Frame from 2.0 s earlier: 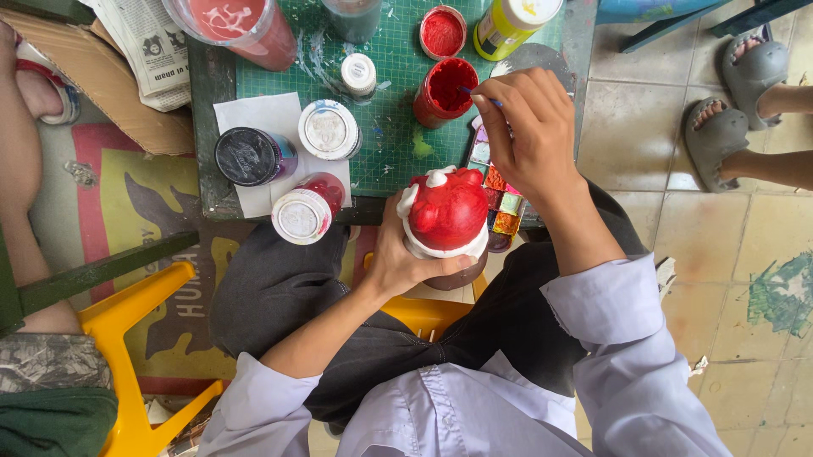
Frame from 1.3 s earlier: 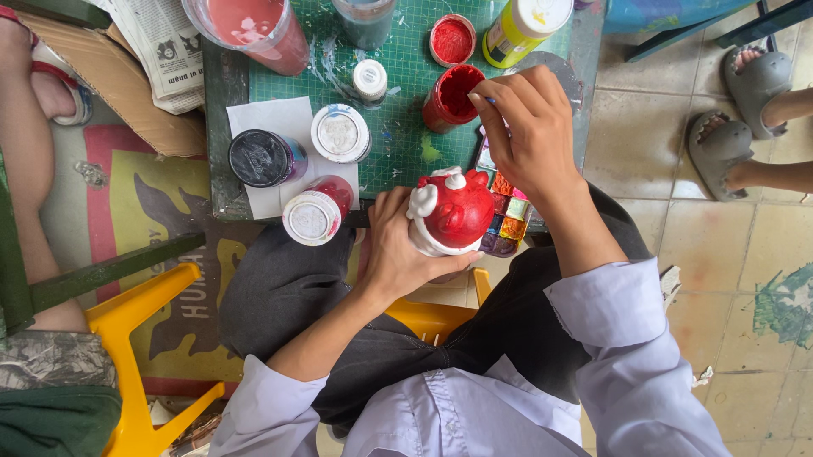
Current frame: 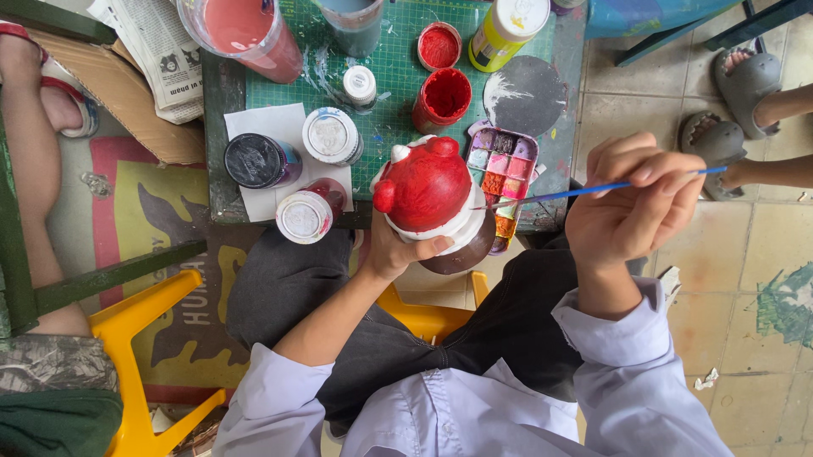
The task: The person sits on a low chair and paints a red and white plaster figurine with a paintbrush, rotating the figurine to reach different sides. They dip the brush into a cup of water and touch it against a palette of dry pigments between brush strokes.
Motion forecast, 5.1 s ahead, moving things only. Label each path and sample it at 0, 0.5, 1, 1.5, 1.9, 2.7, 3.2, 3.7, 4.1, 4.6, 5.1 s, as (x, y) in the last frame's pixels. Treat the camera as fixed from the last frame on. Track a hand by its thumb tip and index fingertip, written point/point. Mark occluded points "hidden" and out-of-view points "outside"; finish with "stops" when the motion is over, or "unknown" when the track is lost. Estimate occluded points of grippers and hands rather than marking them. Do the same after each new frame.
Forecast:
red and white plaster figurine: (429, 199) (427, 202) (424, 207) (424, 203) (426, 202) (423, 202) (422, 203) (423, 202) (418, 216) (430, 214) (427, 178)
blue-handled paintbrush: (600, 188) (577, 203) (584, 191) (560, 251) (564, 245) (562, 253) (534, 283) (512, 299) (549, 289) (589, 248) (528, 263)
left hand: (444, 245)/(415, 163) (441, 248)/(419, 170) (433, 254)/(414, 173) (436, 250)/(409, 171) (442, 247)/(413, 171) (439, 247)/(408, 172) (436, 248)/(408, 173) (439, 248)/(407, 174) (408, 262)/(413, 187) (420, 255)/(427, 186) (466, 216)/(409, 155)
right hand: (675, 180)/(645, 177) (640, 202)/(611, 192) (653, 189)/(624, 181) (618, 274)/(598, 247) (590, 293)/(571, 271) (582, 284)/(567, 274) (573, 286)/(562, 273) (551, 307)/(550, 293) (588, 309)/(574, 284) (629, 280)/(608, 259) (553, 276)/(553, 266)

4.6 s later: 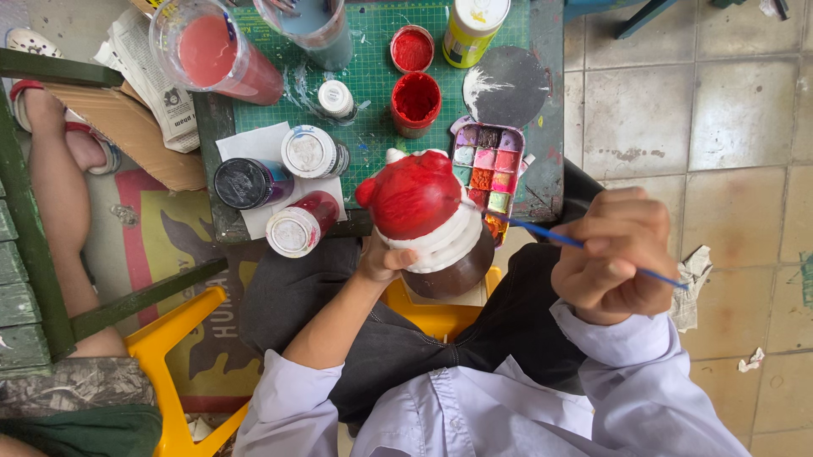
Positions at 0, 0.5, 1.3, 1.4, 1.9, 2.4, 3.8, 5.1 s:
red and white plaster figurine: (423, 216) (410, 183) (403, 169) (408, 175) (406, 199) (418, 196) (407, 202) (425, 234)
blue-handled paintbrush: (565, 240) (510, 259) (515, 214) (510, 228) (560, 192) (552, 236) (481, 254) (451, 112)
left hand: (414, 257)/(420, 187) (452, 216)/(390, 162) (443, 201)/(381, 151) (443, 209)/(388, 145) (395, 233)/(412, 173) (402, 237)/(410, 151) (422, 244)/(408, 182) (412, 267)/(424, 211)
right hand: (603, 270)/(588, 249) (532, 270)/(537, 259) (529, 231)/(532, 225) (528, 233)/(533, 227) (625, 193)/(600, 182) (578, 260)/(566, 240) (500, 252)/(507, 254) (444, 115)/(445, 103)

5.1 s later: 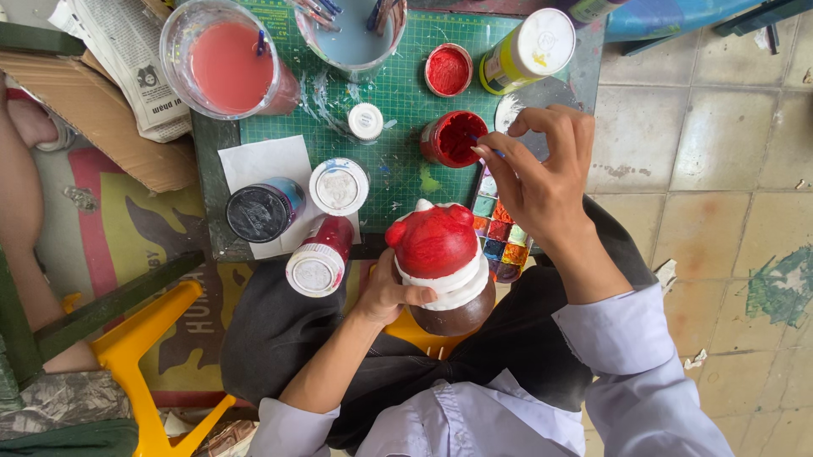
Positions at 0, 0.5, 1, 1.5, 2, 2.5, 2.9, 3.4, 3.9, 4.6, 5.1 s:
red and white plaster figurine: (440, 260) (437, 260) (437, 255) (437, 255) (440, 252) (441, 249) (444, 246) (439, 249) (431, 259) (434, 255) (451, 243)
blue-handled paintbrush: (489, 149) (505, 144) (606, 278) (599, 294) (562, 330) (574, 330) (552, 346) (588, 320) (614, 302) (612, 308) (583, 323)
left hand: (429, 299)/(436, 233) (428, 297)/(436, 229) (429, 298)/(432, 208) (429, 296)/(425, 205) (440, 298)/(424, 205) (446, 296)/(428, 202) (453, 295)/(432, 205) (437, 296)/(423, 204) (416, 307)/(428, 219) (419, 301)/(433, 223) (460, 287)/(442, 191)
right hand: (479, 149)/(486, 140) (507, 141)/(516, 139) (689, 292)/(651, 271) (638, 335)/(610, 308) (621, 354)/(595, 327) (618, 361)/(590, 328) (592, 356)/(576, 334) (637, 347)/(596, 309) (664, 337)/(638, 305) (668, 355)/(626, 322) (642, 339)/(606, 305)

